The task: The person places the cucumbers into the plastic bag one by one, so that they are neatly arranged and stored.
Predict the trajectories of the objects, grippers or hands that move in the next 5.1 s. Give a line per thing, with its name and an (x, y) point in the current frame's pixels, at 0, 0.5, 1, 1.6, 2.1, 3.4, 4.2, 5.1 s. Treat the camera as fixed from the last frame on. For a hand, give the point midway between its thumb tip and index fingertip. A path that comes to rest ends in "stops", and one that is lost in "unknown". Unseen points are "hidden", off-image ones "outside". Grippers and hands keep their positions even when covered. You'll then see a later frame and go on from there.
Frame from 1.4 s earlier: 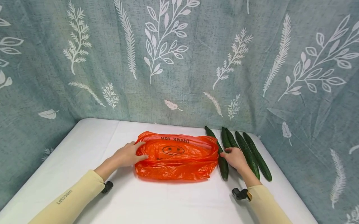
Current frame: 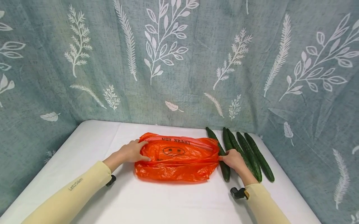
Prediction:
long dark green cucumber: (221, 152) (221, 153) (221, 153) (225, 150) (228, 147) (211, 142) (192, 146) (182, 144)
right hand: (225, 157) (225, 158) (225, 157) (229, 152) (232, 147) (218, 143) (201, 146) (192, 144)

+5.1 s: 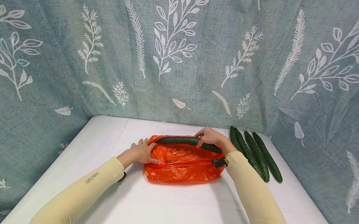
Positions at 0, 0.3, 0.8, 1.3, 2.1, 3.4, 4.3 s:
right hand: (199, 141) (200, 142) (201, 143) (213, 150) (215, 147) (217, 149) (210, 147)

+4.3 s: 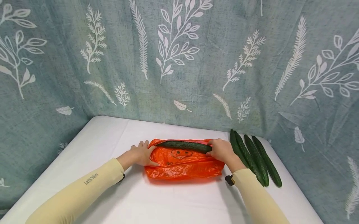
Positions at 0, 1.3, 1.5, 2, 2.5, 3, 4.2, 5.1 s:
right hand: (210, 150) (209, 148) (207, 153) (212, 159) (213, 159) (213, 158) (227, 147) (242, 151)

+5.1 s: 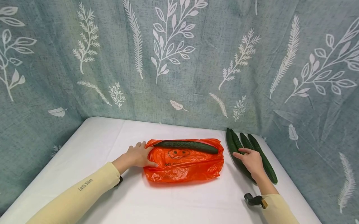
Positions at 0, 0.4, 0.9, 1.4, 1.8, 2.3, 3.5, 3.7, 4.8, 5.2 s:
long dark green cucumber: (235, 154) (236, 154) (234, 154) (234, 155) (234, 154) (234, 154) (234, 156) (234, 156) (217, 153) (206, 153)
right hand: (238, 149) (240, 154) (239, 157) (238, 156) (238, 160) (236, 163) (238, 156) (237, 155) (226, 151) (218, 152)

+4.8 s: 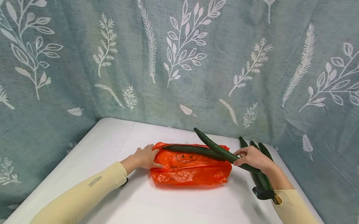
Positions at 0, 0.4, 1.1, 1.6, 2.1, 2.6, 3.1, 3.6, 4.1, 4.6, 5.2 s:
long dark green cucumber: (225, 155) (214, 155) (200, 160) (195, 160) (194, 161) (194, 161) (194, 160) stops
right hand: (235, 158) (226, 159) (214, 161) (209, 160) (208, 160) (208, 160) (211, 160) (210, 159) (209, 157) (211, 156) (219, 157)

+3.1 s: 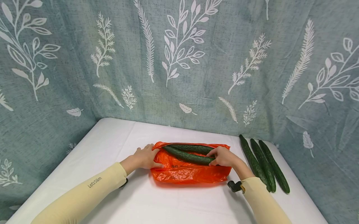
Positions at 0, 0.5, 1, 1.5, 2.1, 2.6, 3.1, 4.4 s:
right hand: (210, 159) (210, 157) (208, 156) (210, 155) (219, 155) (222, 157) (223, 162) (243, 160)

